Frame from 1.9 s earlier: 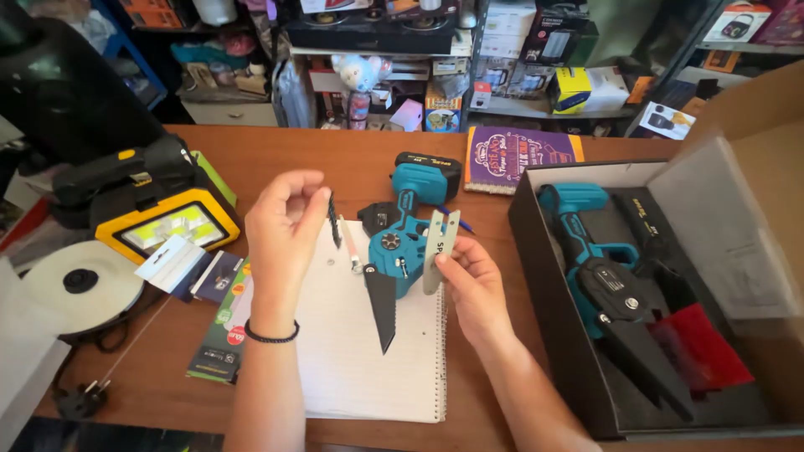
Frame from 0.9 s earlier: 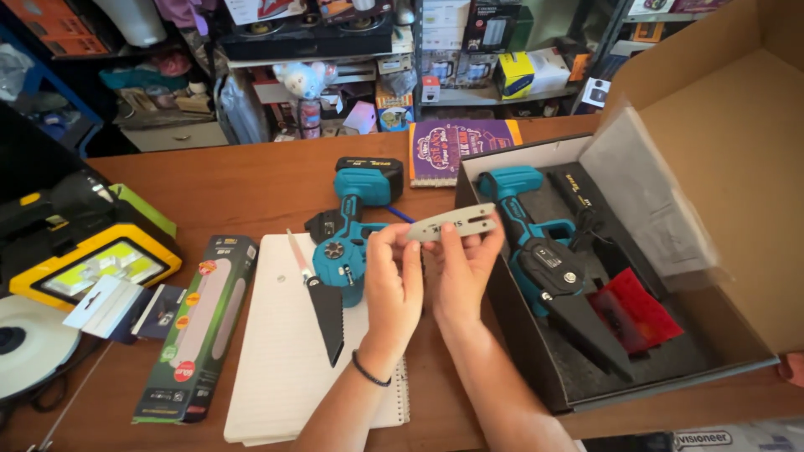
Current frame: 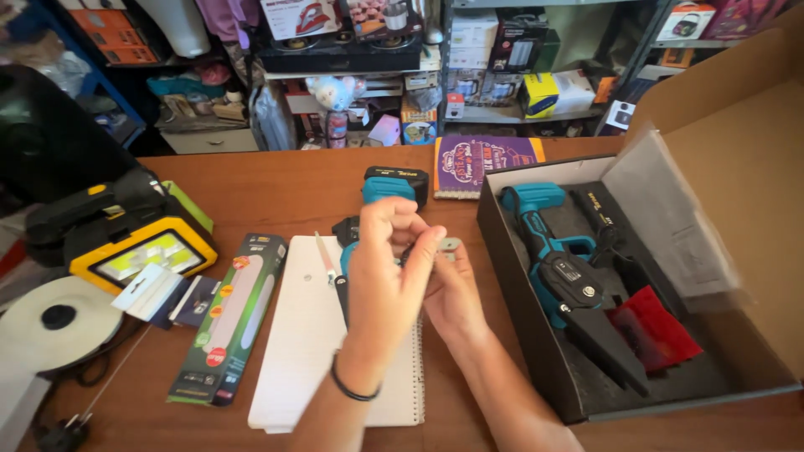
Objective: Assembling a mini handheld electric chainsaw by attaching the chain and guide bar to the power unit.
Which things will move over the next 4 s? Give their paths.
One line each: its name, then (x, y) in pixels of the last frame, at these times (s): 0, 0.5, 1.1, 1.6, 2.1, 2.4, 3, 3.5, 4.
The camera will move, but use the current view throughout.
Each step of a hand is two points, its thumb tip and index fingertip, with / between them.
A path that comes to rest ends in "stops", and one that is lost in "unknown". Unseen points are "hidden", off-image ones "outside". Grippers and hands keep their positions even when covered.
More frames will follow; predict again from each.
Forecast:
pale grey SPARK guide bar: (440, 247) (430, 226) (402, 236) (401, 239) (412, 237) (405, 243) (410, 240) (416, 232) (398, 241)
dark metal saw chain loop: (407, 269) (378, 240) (387, 240) (388, 247) (393, 247) (395, 247) (399, 247) (407, 232) (382, 238)
left hand: (440, 230)/(410, 209) (386, 189)/(361, 175) (398, 183)/(380, 172) (388, 198)/(388, 186) (411, 227)/(412, 194) (393, 237)/(402, 197) (396, 244)/(397, 231) (409, 261)/(403, 248) (392, 259)/(386, 249)
right hand: (434, 247)/(438, 248) (442, 240)/(442, 243) (420, 251)/(426, 252) (417, 252)/(424, 246) (422, 249)/(426, 238) (413, 253)/(417, 242) (411, 254)/(416, 245) (418, 248)/(423, 241) (412, 250)/(426, 240)

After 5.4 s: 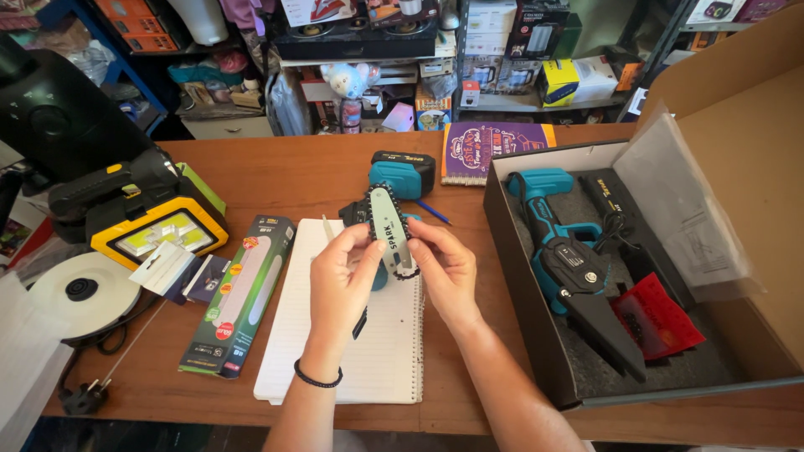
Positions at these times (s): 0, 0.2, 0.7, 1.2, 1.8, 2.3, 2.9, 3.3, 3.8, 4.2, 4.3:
pale grey SPARK guide bar: (389, 231) (383, 226) (373, 217) (391, 212) (406, 200) (398, 203) (391, 207) (371, 209) (361, 208) (377, 214) (371, 218)
dark metal saw chain loop: (373, 230) (366, 227) (358, 221) (375, 214) (392, 203) (382, 207) (375, 212) (357, 218) (348, 219) (363, 223) (361, 230)
left hand: (382, 241)/(380, 231) (377, 238)/(372, 226) (369, 229)/(363, 214) (383, 233)/(373, 212) (391, 246)/(388, 224) (390, 251)/(384, 231) (398, 254)/(385, 236) (384, 246)/(377, 234) (378, 241)/(369, 234) (391, 246)/(378, 239) (401, 253)/(383, 244)

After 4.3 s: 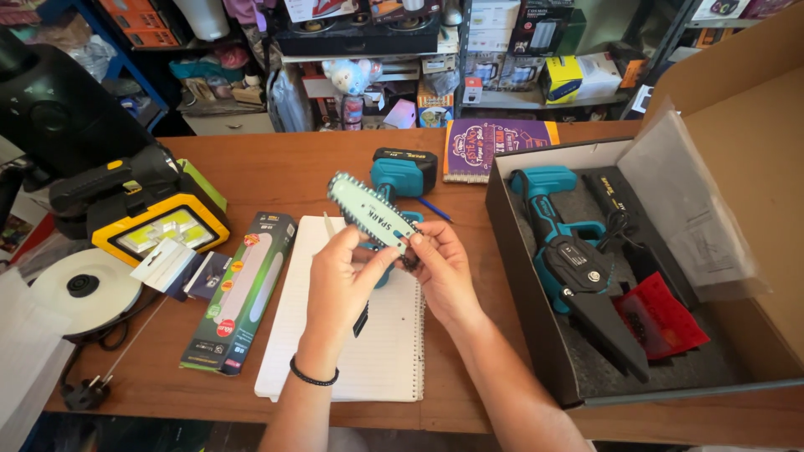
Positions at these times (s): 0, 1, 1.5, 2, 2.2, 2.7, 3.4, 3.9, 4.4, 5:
pale grey SPARK guide bar: (373, 213) (364, 230) (352, 246) (347, 274) (347, 270) (355, 270) (332, 267) (329, 261) (323, 256) (320, 254)
dark metal saw chain loop: (363, 226) (359, 245) (348, 263) (346, 292) (346, 287) (356, 289) (336, 285) (331, 276) (325, 271) (324, 267)
left hand: (403, 249)/(385, 239) (339, 227)/(330, 188) (337, 264)/(318, 204) (341, 297)/(319, 251) (337, 292)/(316, 248) (355, 294)/(330, 245) (326, 282)/(305, 245) (324, 270)/(302, 232) (316, 266)/(293, 231) (312, 263)/(289, 230)
right hand: (416, 238)/(416, 229) (411, 240)/(410, 231) (397, 249)/(394, 240) (387, 265)/(382, 256) (389, 261)/(381, 253) (391, 258)/(383, 249) (378, 284)/(369, 242) (367, 289)/(366, 246) (367, 295)/(380, 245) (382, 268)/(385, 267)

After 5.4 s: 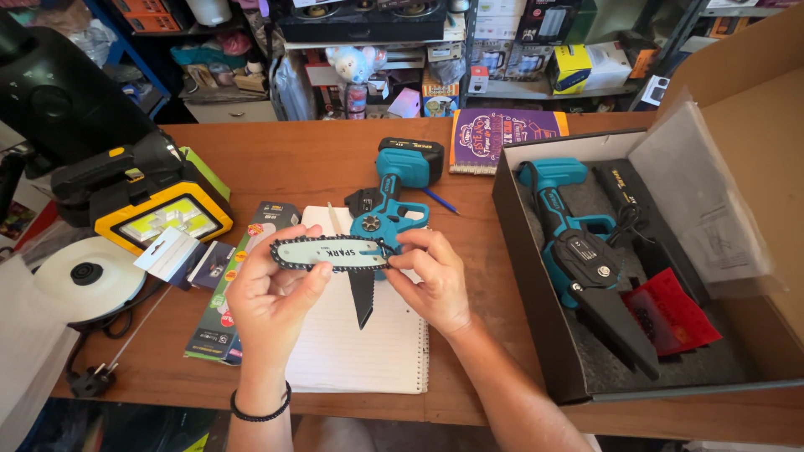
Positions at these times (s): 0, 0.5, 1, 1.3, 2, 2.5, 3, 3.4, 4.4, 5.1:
pale grey SPARK guide bar: (330, 254) (337, 259) (347, 266) (342, 266) (343, 264) (346, 263) (335, 264) (328, 263) (339, 268) (349, 265)
dark metal saw chain loop: (334, 269) (341, 277) (351, 283) (343, 282) (337, 278) (338, 276) (348, 283) (339, 282) (350, 288) (359, 283)
left hand: (324, 266)/(300, 231) (334, 274)/(315, 238) (343, 280)/(329, 244) (334, 278)/(317, 243) (342, 283)/(326, 238) (354, 285)/(333, 229) (340, 265)/(334, 238) (329, 261)/(330, 244) (338, 264)/(345, 247) (350, 264)/(352, 239)
right hand: (391, 263)/(393, 263) (369, 290)/(393, 262) (370, 296)/(373, 250) (370, 298)/(371, 249) (373, 304)/(372, 257) (373, 302)/(376, 253) (369, 297)/(376, 248) (365, 293)/(375, 246) (361, 302)/(369, 246) (364, 288)/(371, 246)

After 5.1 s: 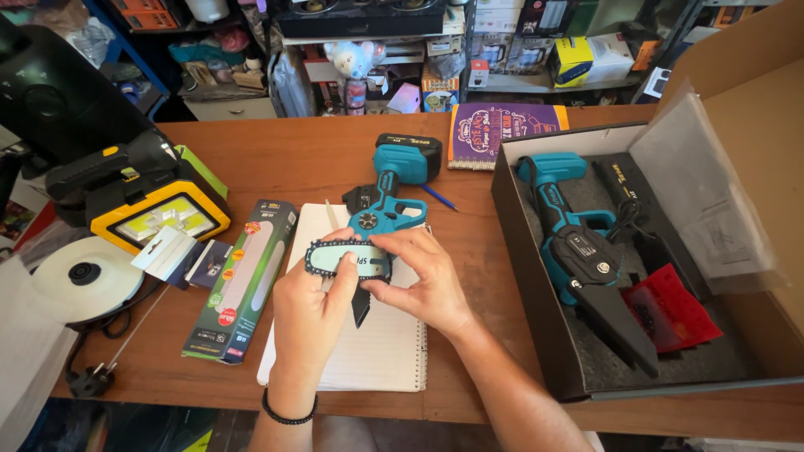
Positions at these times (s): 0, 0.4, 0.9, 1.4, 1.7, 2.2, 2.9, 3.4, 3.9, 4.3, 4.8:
pale grey SPARK guide bar: (348, 260) (380, 229) (398, 222) (386, 261) (363, 263) (354, 266) (387, 278) (395, 275) (388, 272) stops
dark metal saw chain loop: (358, 279) (367, 236) (391, 224) (383, 268) (355, 267) (342, 265) (373, 280) (383, 277) (376, 274) (368, 272) (376, 272)
teal mini chainsaw body with black guard and exposed sprocket: (378, 217) (378, 217) (378, 217) (370, 224) (368, 224) (370, 222) (368, 225) (367, 225) (357, 226) (348, 227) (361, 225)
left hand: (348, 259)/(350, 234) (337, 239)/(337, 215) (315, 216)/(332, 224) (329, 224)/(336, 228) (326, 223)/(331, 238) (332, 221)/(337, 240) (330, 223)/(333, 243) (331, 223)/(333, 244) (331, 226)/(330, 227) (332, 248)/(345, 216) (361, 255)/(361, 254)
right hand: (363, 283)/(370, 241) (380, 259)/(397, 216) (388, 249)/(411, 207) (388, 267)/(391, 226) (371, 263)/(366, 224) (383, 242)/(352, 218) (398, 245)/(375, 240) (415, 250)/(385, 241) (404, 249)/(370, 239) (397, 243)/(363, 241) (403, 243)/(368, 240)

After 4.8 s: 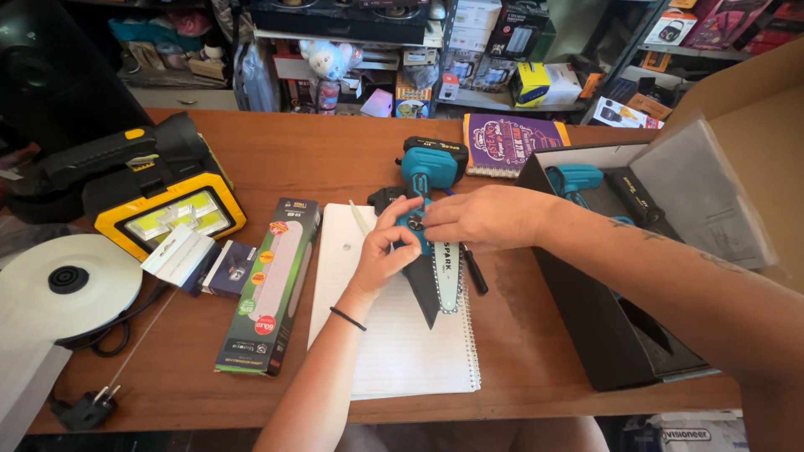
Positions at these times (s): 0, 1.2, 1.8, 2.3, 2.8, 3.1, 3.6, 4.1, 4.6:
pale grey SPARK guide bar: (446, 266) (443, 262) (440, 266) (441, 269) (453, 263) (466, 261) (458, 266) (436, 274) (418, 278)
dark metal saw chain loop: (433, 269) (432, 268) (428, 270) (427, 273) (441, 266) (453, 261) (447, 266) (423, 273) (407, 273)
left hand: (420, 252)/(419, 251) (423, 252)/(417, 253) (418, 245)/(399, 233) (421, 243)/(404, 232) (401, 228)/(404, 214) (421, 255)/(397, 195) (428, 321)/(411, 241) (371, 306)/(392, 252) (369, 297)/(389, 252)
right hand: (459, 240)/(426, 237) (453, 234)/(422, 232) (453, 240)/(424, 236) (458, 243)/(424, 236) (477, 238)/(447, 231) (490, 240)/(456, 224) (479, 245)/(448, 233) (465, 256)/(437, 239) (457, 269)/(430, 247)

